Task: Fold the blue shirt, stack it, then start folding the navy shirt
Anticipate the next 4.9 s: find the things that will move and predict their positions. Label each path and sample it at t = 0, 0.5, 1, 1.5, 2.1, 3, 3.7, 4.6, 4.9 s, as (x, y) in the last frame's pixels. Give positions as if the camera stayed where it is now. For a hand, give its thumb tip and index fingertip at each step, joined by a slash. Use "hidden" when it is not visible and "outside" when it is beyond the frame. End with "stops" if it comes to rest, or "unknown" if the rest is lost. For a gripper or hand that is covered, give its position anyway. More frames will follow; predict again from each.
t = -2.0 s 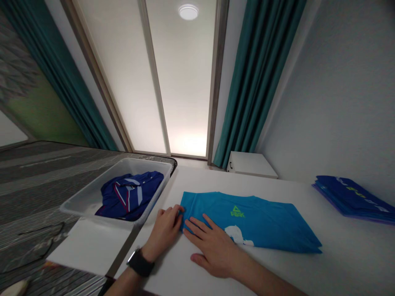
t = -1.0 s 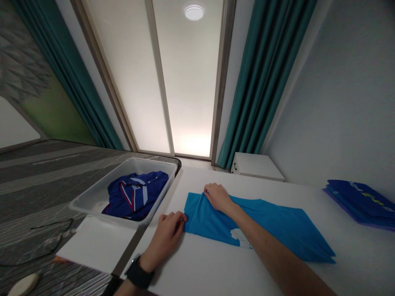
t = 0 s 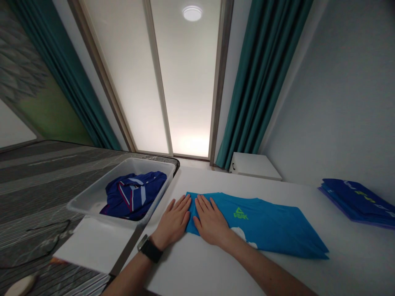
light blue T-shirt: (248, 224) (247, 224) (248, 224) (254, 222) (240, 222) (239, 223) (242, 229) stops
left hand: (188, 213)/(193, 200) (183, 206)/(187, 195) (184, 207)/(188, 196) (185, 206)/(187, 194) (214, 217)/(215, 201) (235, 215)/(239, 204) (279, 216)/(278, 214) (274, 205)/(272, 204) (269, 202)/(266, 203)
right hand: (193, 216)/(195, 199) (194, 216)/(194, 200) (193, 216)/(194, 199) (219, 205)/(218, 192) (264, 209)/(261, 199) (288, 216)/(278, 206) (311, 244)/(302, 242) (304, 244)/(304, 247) (304, 242)/(306, 248)

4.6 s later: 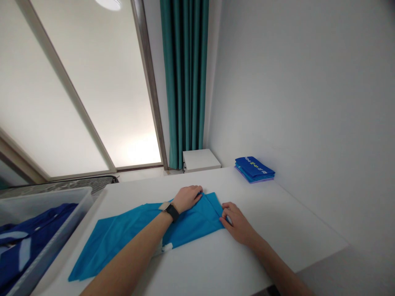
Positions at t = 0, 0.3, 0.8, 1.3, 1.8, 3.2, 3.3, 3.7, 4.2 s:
light blue T-shirt: (176, 231) (175, 231) (162, 229) (164, 228) (165, 228) (166, 227) (166, 227) (166, 227) (163, 228)
left hand: (202, 195)/(202, 195) (199, 194)/(198, 195) (177, 190)/(180, 189) (132, 206)/(137, 204) (130, 213)/(131, 214) (120, 213)/(123, 215) (120, 213)/(124, 214) (119, 214)/(123, 214) (139, 216)/(145, 204)
right hand: (223, 218)/(223, 221) (222, 218)/(223, 221) (223, 214)/(223, 218) (199, 197)/(196, 196) (199, 196)/(199, 198) (207, 195)/(203, 198) (207, 195)/(203, 197) (210, 191)/(206, 193) (190, 203)/(185, 195)

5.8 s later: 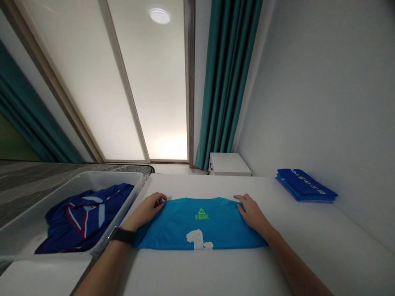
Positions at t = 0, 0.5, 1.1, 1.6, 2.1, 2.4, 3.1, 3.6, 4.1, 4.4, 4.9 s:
left hand: (164, 203)/(167, 202) (168, 202)/(168, 204) (159, 204)/(165, 201) (152, 230)/(155, 231) (157, 232)/(161, 231) (155, 230)/(160, 227) (157, 219)/(158, 220) (160, 231)/(166, 227) (163, 225)/(166, 225) (166, 205)/(165, 209) (165, 202)/(164, 205)
right hand: (239, 204)/(233, 198) (240, 205)/(234, 199) (249, 205)/(241, 204) (262, 234)/(256, 236) (254, 235)/(247, 235) (251, 234)/(249, 237) (248, 222)/(247, 224) (241, 234)/(231, 230) (233, 222)/(230, 225) (231, 206)/(229, 210) (228, 201)/(228, 206)

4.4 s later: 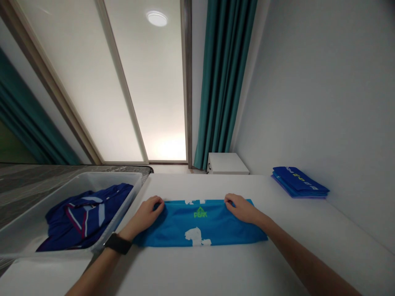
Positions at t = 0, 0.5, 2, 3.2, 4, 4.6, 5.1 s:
left hand: (165, 203)/(163, 208) (164, 201)/(163, 204) (160, 204)/(163, 203) (160, 201)/(162, 204) (160, 201)/(161, 204) (173, 200)/(174, 196) (200, 217)/(199, 201)
right hand: (228, 203)/(225, 208) (225, 199)/(225, 204) (238, 198)/(235, 200) (237, 197)/(233, 198) (235, 193)/(232, 190) (208, 216)/(208, 201) (209, 216)/(208, 201)

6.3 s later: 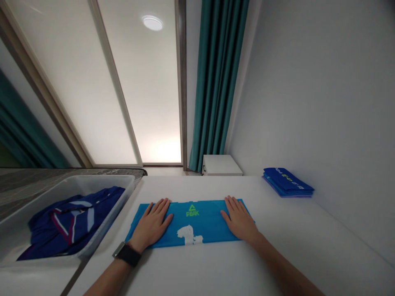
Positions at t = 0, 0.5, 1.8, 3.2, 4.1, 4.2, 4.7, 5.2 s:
left hand: (171, 215)/(171, 201) (167, 214)/(166, 202) (194, 229)/(196, 209) (246, 219)/(242, 202) (250, 213)/(252, 205) (246, 210)/(252, 207) (244, 207)/(249, 204) (233, 203)/(236, 202)
right hand: (221, 211)/(225, 199) (221, 211)/(225, 198) (211, 219)/(211, 202) (249, 202)/(243, 194) (255, 204)/(249, 203) (256, 205)/(250, 207) (254, 219)/(255, 228) (253, 222)/(256, 229)

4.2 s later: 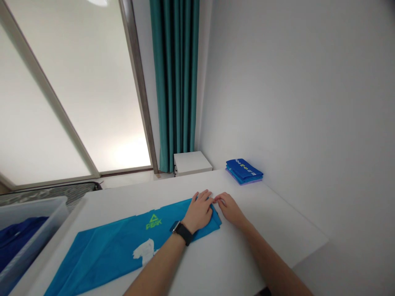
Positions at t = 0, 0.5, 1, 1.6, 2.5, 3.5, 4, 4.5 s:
left hand: (210, 207)/(215, 202) (208, 204)/(213, 200) (198, 203)/(201, 201) (197, 197)/(197, 199) (197, 196)/(195, 198) (196, 198)/(201, 200) (197, 195)/(200, 198) (201, 196)/(200, 198)
right hand: (219, 200)/(214, 202) (217, 215)/(219, 223) (217, 217)/(220, 224) stops

